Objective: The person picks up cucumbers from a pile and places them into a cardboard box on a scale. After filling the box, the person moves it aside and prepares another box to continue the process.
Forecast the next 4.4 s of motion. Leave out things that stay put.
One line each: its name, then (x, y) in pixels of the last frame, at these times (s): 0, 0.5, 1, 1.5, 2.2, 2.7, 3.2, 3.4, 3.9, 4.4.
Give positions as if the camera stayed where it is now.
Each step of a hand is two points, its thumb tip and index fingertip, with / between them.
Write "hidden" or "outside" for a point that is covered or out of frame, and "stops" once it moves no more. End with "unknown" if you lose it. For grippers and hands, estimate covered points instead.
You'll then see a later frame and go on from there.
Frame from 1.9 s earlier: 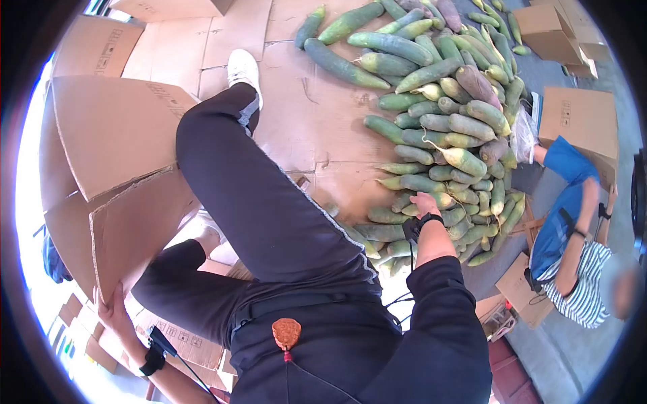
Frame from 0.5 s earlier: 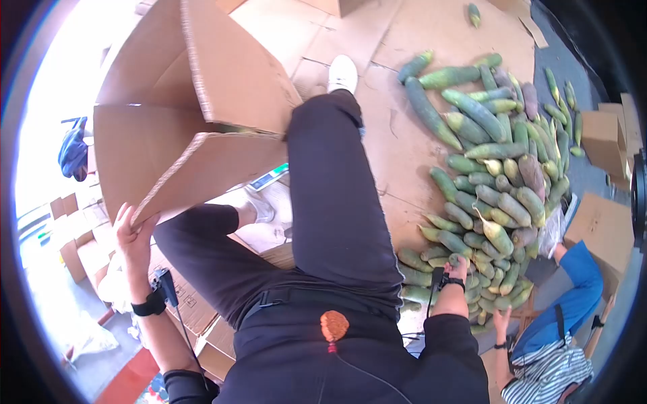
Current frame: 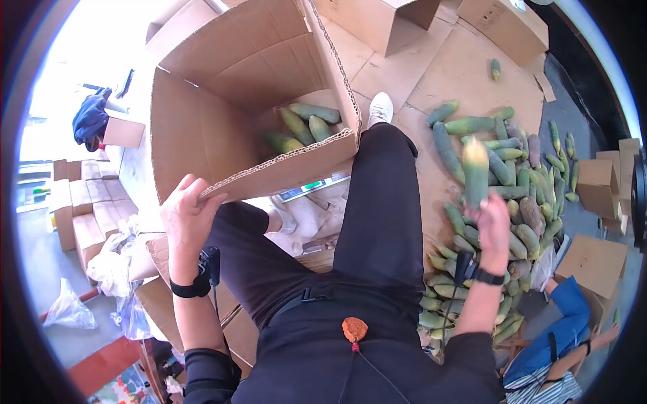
large open cardboard box: (253, 106) (250, 103) (272, 109) (276, 111) (283, 116) (263, 111) (258, 109) (252, 121) (264, 115) (286, 107)
green cucumber with yellow tip: (475, 174) hidden hidden hidden hidden (262, 164) stops
pale green cucumber: (457, 268) (457, 268) (457, 268) (457, 268) (456, 242) (453, 206) (367, 63) (295, 106) hidden hidden
left hand: (220, 195)/(204, 198) (221, 195)/(205, 191) (219, 195)/(204, 186) (217, 193)/(207, 184) (219, 192)/(213, 191) (223, 194)/(212, 192) (222, 198)/(208, 197) (221, 196)/(207, 195) (221, 192)/(210, 191) (214, 196)/(211, 191)
right hand: (485, 202)/(476, 187) (293, 123)/(289, 121) (465, 172)/(463, 164) (435, 255)/(434, 257) (456, 233)/(457, 236) (451, 214)/(450, 208) (406, 106)/(385, 94) (321, 106)/(304, 94) (472, 155)/(470, 151) (456, 197)/(457, 207)

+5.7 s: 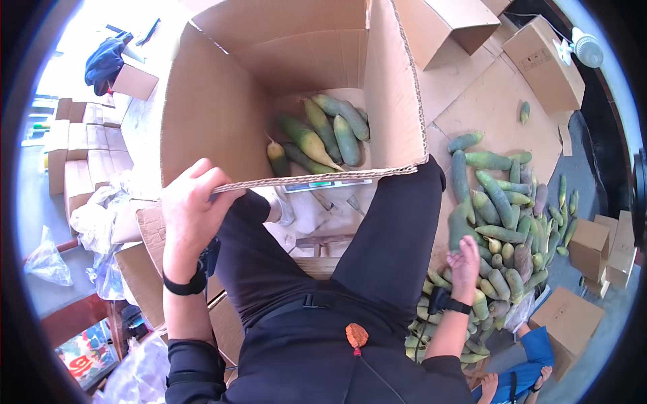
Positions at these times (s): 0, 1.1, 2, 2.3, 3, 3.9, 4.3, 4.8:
large open cardboard box: (293, 96) (253, 109) (319, 118) (317, 115) (302, 117) (303, 113) (295, 113) (308, 129)
slender light green cucumber: hidden hidden hidden hidden (425, 269) (468, 234) (613, 124) hidden
left hand: (237, 190)/(224, 189) (229, 193)/(217, 192) (235, 185)/(226, 169) (233, 183)/(225, 171) (219, 186)/(212, 172) (232, 188)/(223, 183) (235, 189)/(220, 184) (242, 190)/(226, 184)
right hand: (463, 243)/(465, 238) (509, 169)/(500, 157) (407, 310)/(405, 308) (405, 289)/(403, 288) (419, 275)/(419, 270) (493, 246)/(493, 239) unknown

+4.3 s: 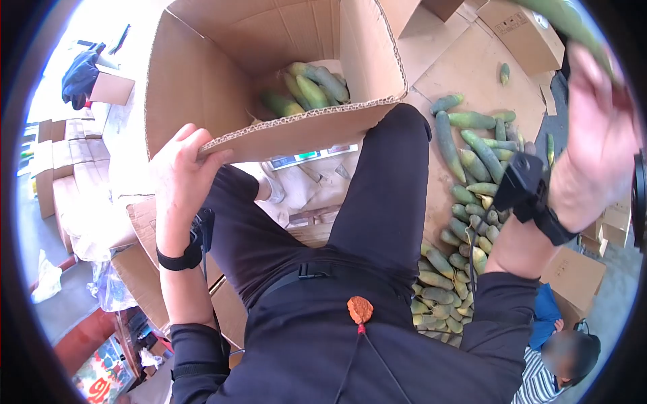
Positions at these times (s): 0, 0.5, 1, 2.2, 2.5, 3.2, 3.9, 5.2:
large open cardboard box: (275, 71) (289, 86) (292, 77) (292, 80) (283, 64) (269, 72) (292, 78) (292, 81)
gray-green cucumber: hidden hidden (428, 248) (429, 247) (446, 225) (358, 33) hidden hidden

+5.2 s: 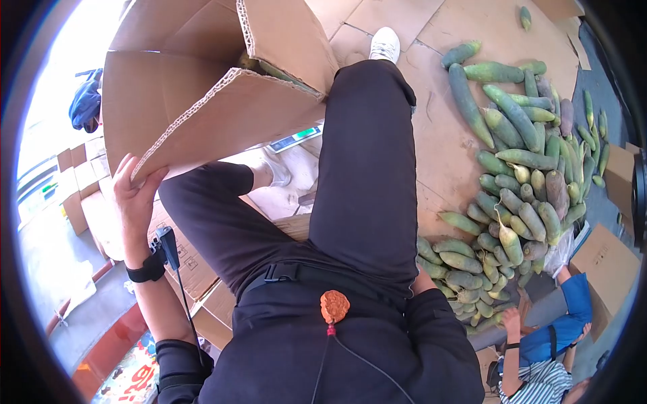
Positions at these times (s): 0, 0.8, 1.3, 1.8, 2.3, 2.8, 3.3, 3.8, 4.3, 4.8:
large open cardboard box: (217, 76) (213, 78) (207, 62) (213, 72) (215, 72) (217, 77) (221, 75) (224, 73) (217, 79) (218, 77)
thick green cucumber with pale tip: hidden hidden (467, 178) (99, 20) hidden hidden hidden hidden hidden hidden
left hand: (163, 169)/(152, 163) (162, 167)/(154, 161) (158, 175)/(143, 178) (157, 176)/(145, 179) (162, 178)/(145, 179) (161, 175)/(146, 178) (160, 171)/(153, 158) (156, 167)/(149, 151) (168, 169)/(158, 158) (169, 168)/(159, 159)
right hand: (390, 245)/(391, 239) (379, 228)/(382, 220) (468, 201)/(486, 181) unknown

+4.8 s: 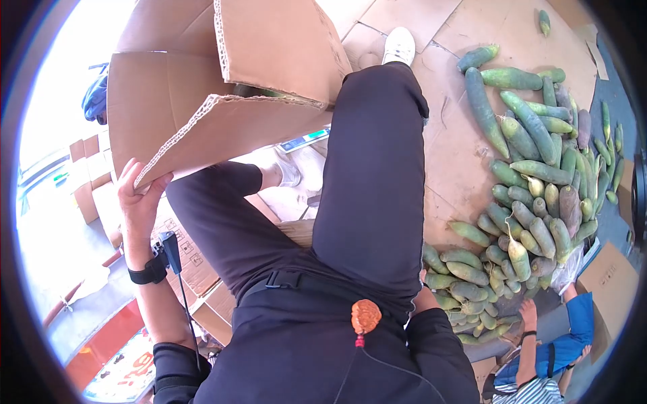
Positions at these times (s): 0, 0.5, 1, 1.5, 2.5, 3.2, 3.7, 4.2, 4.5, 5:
large open cardboard box: (222, 81) (220, 78) (223, 70) (223, 59) stops
open cardboard box with a few cucumbers: hidden hidden hidden (154, 336) (154, 336) (154, 336) (154, 336) (154, 336) (208, 333) (181, 341)
long curved green cucumber: hidden (456, 248) (601, 219) hidden hidden hidden hidden hidden hidden hidden
left hand: (170, 175)/(161, 165) (163, 179)/(154, 174) (145, 199)/(131, 189) (137, 208)/(126, 201) (147, 214)/(127, 200) (163, 269)/(141, 262) (194, 288)/(189, 283) (221, 336)/(206, 339) (242, 344)/(239, 343) (249, 350)/(247, 349)
right hand: (406, 267)/(406, 263) (460, 247)/(478, 233) unknown

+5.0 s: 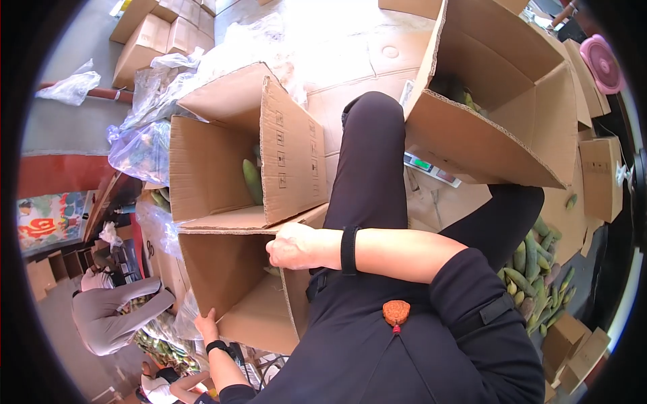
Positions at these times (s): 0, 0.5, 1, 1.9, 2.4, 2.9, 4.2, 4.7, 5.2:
large open cardboard box: (490, 101) (490, 101) (490, 101) (490, 101) (490, 101) (490, 101) (487, 80) (427, 28) (289, 46)
open cardboard box with a few cucumbers: (248, 283) (239, 305) (240, 319) (230, 340) (230, 340) (230, 340) hidden hidden hidden
open printed cardboard box with cucumbers: (248, 157) (248, 157) (248, 157) (231, 170) (227, 239) (237, 252) (247, 223) stops
left hand: (212, 310)/(208, 307) (212, 340)/(207, 337) (218, 351)/(215, 351) (185, 208)/(182, 204) (184, 267)/(181, 261) (173, 247)/(164, 235) (432, 36)/(409, 31) outside/(335, 2) (217, 73)/(216, 80)
right hand: (287, 260)/(287, 258) (276, 318)/(275, 317) (258, 311)/(258, 311) (268, 186)/(272, 184) (260, 272)/(264, 269) (269, 219)/(269, 217) (563, 112)/(563, 121) (518, 6)/(527, 14) (352, 6)/(363, 8)

